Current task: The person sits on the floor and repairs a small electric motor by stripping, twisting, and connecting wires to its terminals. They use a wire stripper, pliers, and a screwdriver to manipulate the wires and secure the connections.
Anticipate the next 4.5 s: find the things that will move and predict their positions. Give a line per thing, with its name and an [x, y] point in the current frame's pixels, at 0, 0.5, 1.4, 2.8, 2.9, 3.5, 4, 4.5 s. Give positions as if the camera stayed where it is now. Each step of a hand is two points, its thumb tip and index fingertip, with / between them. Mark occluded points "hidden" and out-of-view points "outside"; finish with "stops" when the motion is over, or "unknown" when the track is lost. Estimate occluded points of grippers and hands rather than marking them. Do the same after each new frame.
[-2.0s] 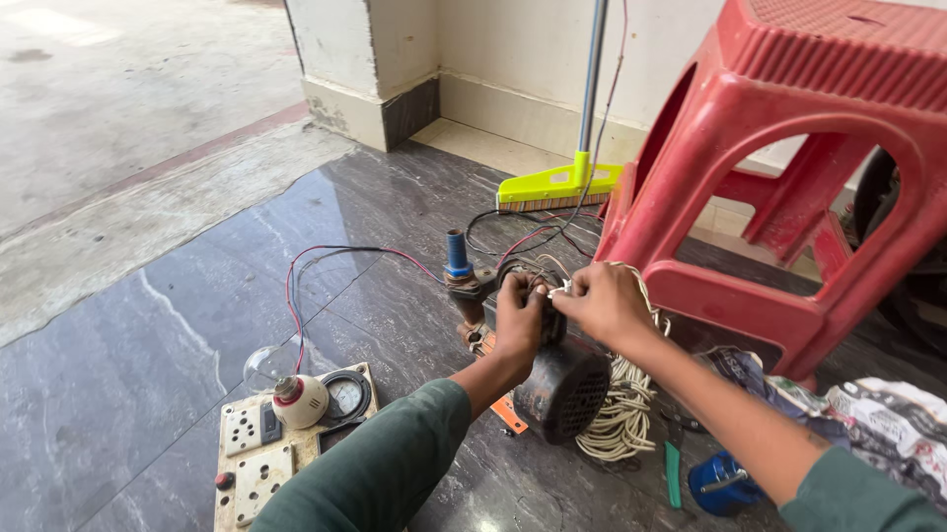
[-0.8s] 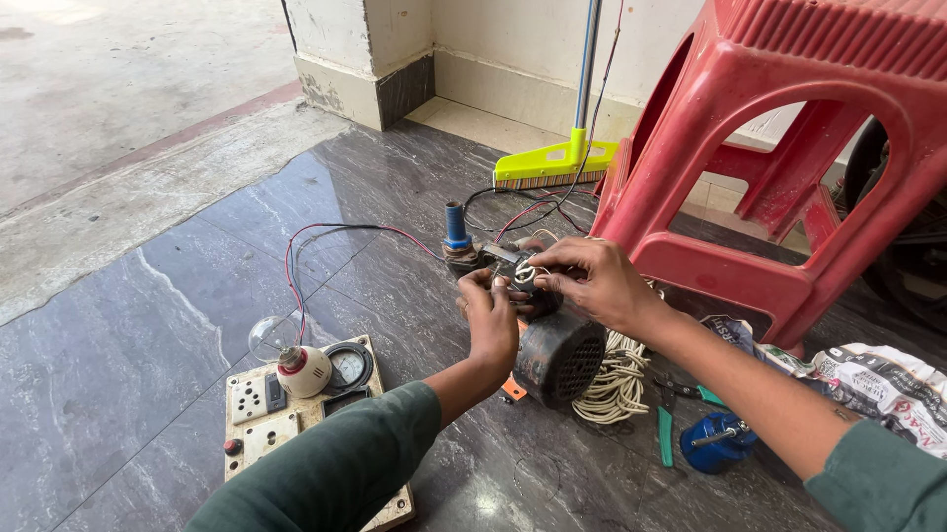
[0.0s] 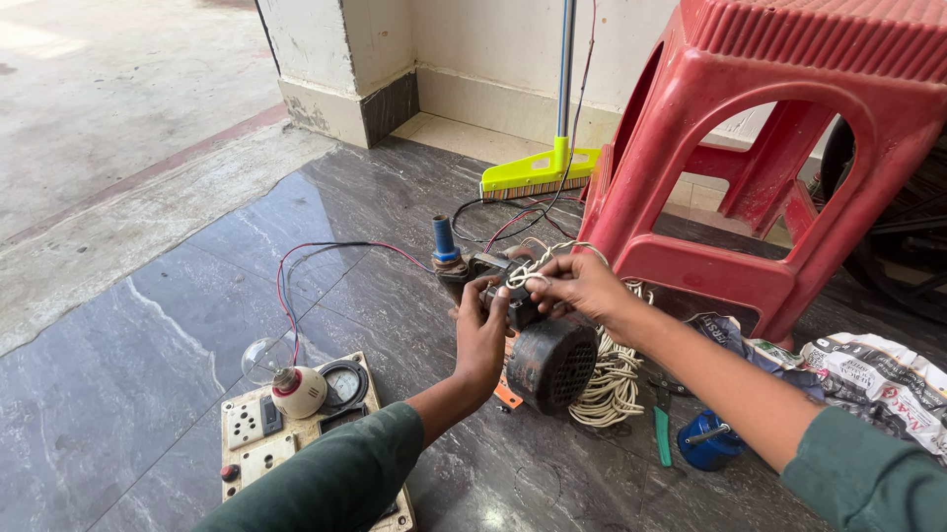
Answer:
green-handled wire stripper: [667, 402] [667, 402] [667, 402] [667, 402] [667, 402] [670, 424] [693, 350] [592, 307]
thin black motor lead wire: [499, 287] [506, 279] [511, 278] [510, 344] [508, 336] [528, 335] [520, 314] [527, 299]
left hand: [502, 291]/[500, 282] [511, 285]/[512, 278] [523, 284]/[523, 269] [540, 374]/[533, 361] [534, 362]/[526, 358] [530, 347]/[533, 338] [523, 320]/[522, 318] [522, 298]/[525, 300]
right hand: [533, 283]/[536, 288] [534, 264]/[521, 259] [529, 276]/[523, 270] [567, 334]/[548, 313] [597, 346]/[587, 326] [631, 428]/[658, 429] [661, 352]/[673, 370] [589, 324]/[575, 321]

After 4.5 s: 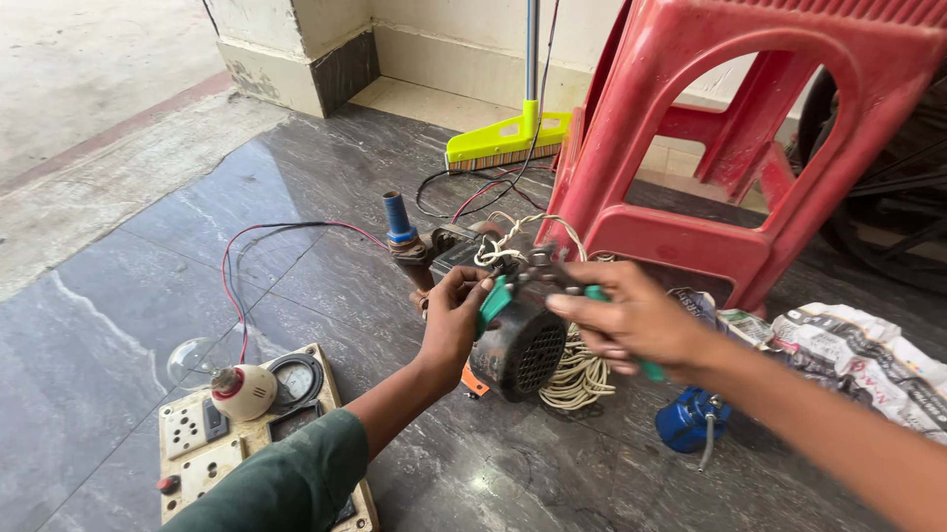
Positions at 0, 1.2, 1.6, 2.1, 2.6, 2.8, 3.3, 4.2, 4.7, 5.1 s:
green-handled wire stripper: [553, 293] [536, 322] [534, 325] [532, 326] [544, 318] [551, 315] [589, 312] [536, 333] [540, 331] [539, 324]
left hand: [487, 279]/[490, 280] [491, 288]/[497, 284] [491, 287]/[496, 285] [492, 287]/[498, 286] [530, 322]/[496, 308] [534, 310]/[482, 313] [521, 300]/[479, 318] [510, 312]/[495, 310] [515, 313]/[498, 316] [523, 317]/[476, 322]
right hand: [554, 309]/[540, 304] [544, 338]/[541, 303] [545, 341]/[538, 302] [534, 335]/[530, 314] [535, 331]/[544, 311] [556, 336]/[538, 314] [575, 318]/[568, 288] [542, 344]/[531, 317] [545, 346]/[536, 333] [551, 347]/[536, 340]

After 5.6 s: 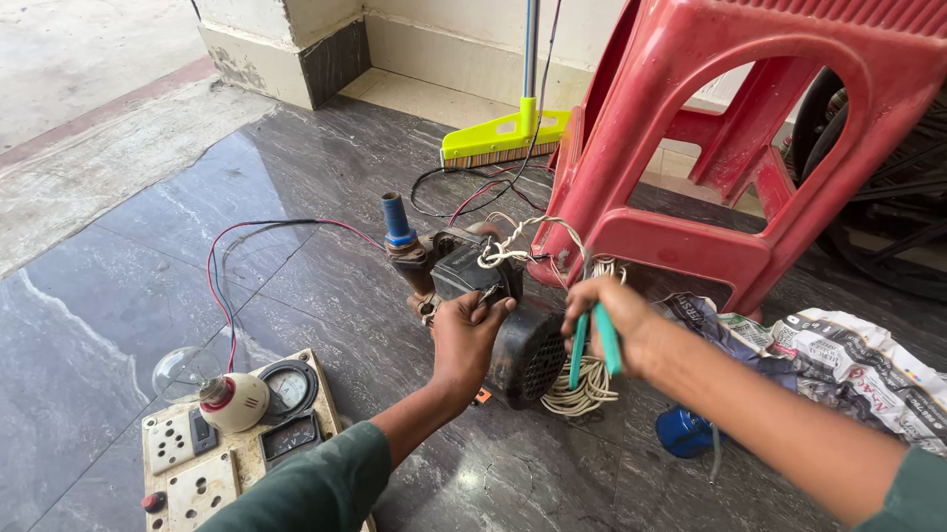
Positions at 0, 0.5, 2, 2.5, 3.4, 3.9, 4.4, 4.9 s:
green-handled wire stripper: [592, 318] [542, 364] [535, 357] [553, 337] [603, 397] [589, 428] stops
left hand: [509, 302]/[470, 331] [508, 316]/[484, 327] [505, 325]/[486, 334] [529, 325]/[473, 324] [506, 304]/[472, 327] [504, 297]/[493, 319] [503, 303]/[488, 325] [501, 304]/[493, 321]
right hand: [576, 313]/[580, 311] [528, 370]/[533, 352] [524, 366]/[526, 367] [536, 350]/[539, 346] [582, 393]/[603, 353] [503, 324]/[498, 292] [505, 286]/[495, 292] [504, 290]/[492, 295]

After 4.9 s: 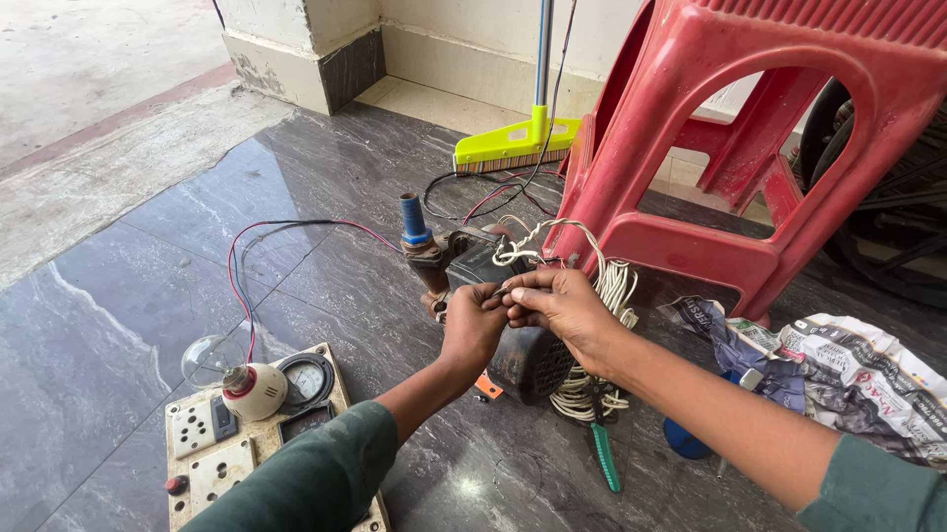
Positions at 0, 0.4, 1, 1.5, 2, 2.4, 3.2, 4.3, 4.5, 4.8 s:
green-handled wire stripper: [598, 426] [598, 426] [598, 426] [598, 426] [606, 396] [605, 385] [563, 433] [587, 457] [594, 455] [586, 433]
thin black motor lead wire: [499, 294] [500, 293] [505, 297] [496, 274] [471, 278] [478, 286] [512, 308] [520, 293] [524, 294] [507, 269]
left hand: [512, 304]/[504, 320] [514, 304]/[508, 319] [508, 314]/[494, 327] [505, 315]/[502, 274] [491, 304]/[461, 281] [474, 297]/[490, 302] [509, 317]/[506, 317] [520, 311]/[526, 296] [519, 310]/[531, 288] [511, 296]/[519, 286]
right hand: [516, 289]/[504, 294] [516, 286]/[505, 292] [514, 290]/[516, 297] [588, 398]/[617, 384] [589, 444]/[623, 419] [608, 413]/[608, 369] [560, 447]/[543, 419] [598, 469]/[567, 454] [605, 465]/[572, 453] [592, 447]/[567, 415]

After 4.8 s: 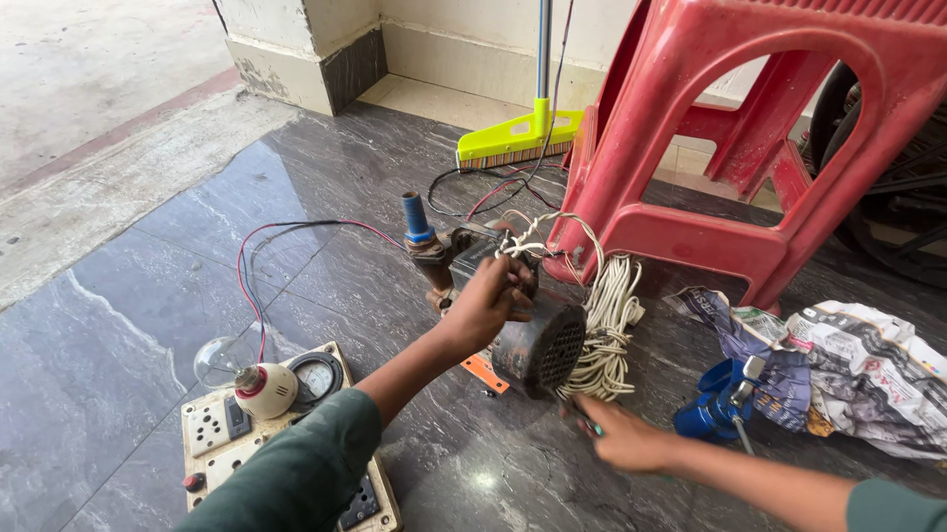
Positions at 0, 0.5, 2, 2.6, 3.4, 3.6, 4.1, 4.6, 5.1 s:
green-handled wire stripper: [593, 426] [555, 324] [544, 315] [559, 310] [563, 327] [584, 317] [580, 339] [550, 332] [550, 328]
thin black motor lead wire: [511, 265] [491, 284] [490, 283] [514, 283] [506, 279] [502, 282] stops
left hand: [516, 291]/[523, 281] [505, 280]/[501, 270] [491, 279]/[489, 276] [544, 312]/[499, 307] [534, 309]/[489, 308] [525, 288]/[493, 309] [503, 286]/[498, 305] [501, 290]/[504, 307] [499, 284]/[507, 302]
right hand: [601, 440]/[576, 408] [561, 339]/[553, 292] [532, 325]/[543, 308] [549, 319]/[555, 318] [556, 345]/[549, 331] [560, 319]/[564, 309] [564, 345]/[551, 328] [540, 329]/[542, 317] [536, 330]/[539, 321]

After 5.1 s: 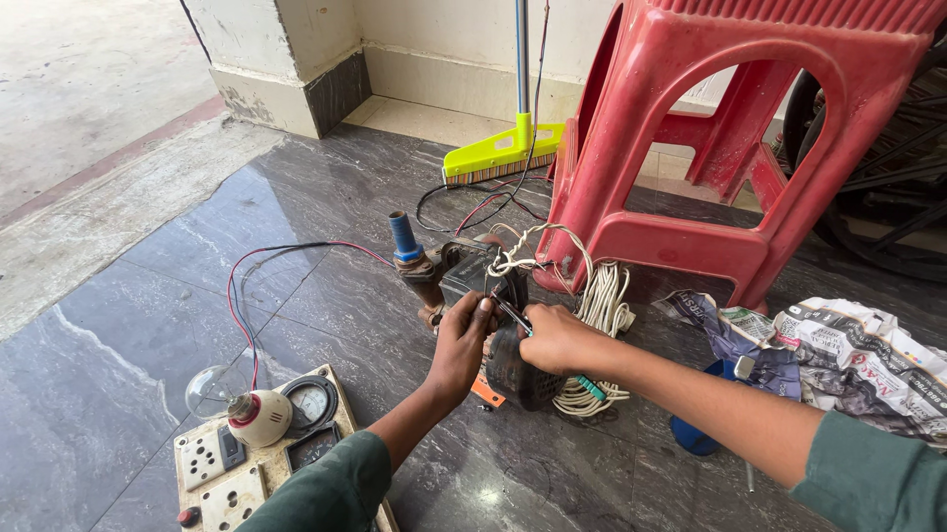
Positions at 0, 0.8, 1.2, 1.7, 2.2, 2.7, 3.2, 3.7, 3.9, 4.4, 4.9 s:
green-handled wire stripper: [540, 340] [547, 331] [544, 327] [557, 330] [594, 337] [664, 437] stops
left hand: [490, 298]/[498, 315] [514, 328]/[486, 325] [515, 318]/[479, 322] [495, 290]/[497, 319] [524, 318]/[483, 332] [521, 317]/[483, 329] [489, 299]/[488, 291] [490, 301]/[484, 306] [491, 300]/[485, 302] [485, 302]/[481, 307] [484, 307]/[480, 312]
right hand: [529, 341]/[531, 332] [515, 345]/[523, 334] [535, 349]/[525, 347] [541, 332]/[537, 324] [584, 340]/[586, 337] [579, 360]/[590, 330] [499, 292]/[492, 278] [500, 297]/[497, 290] [499, 297]/[496, 292] [499, 298]/[492, 301] [496, 302]/[491, 303]

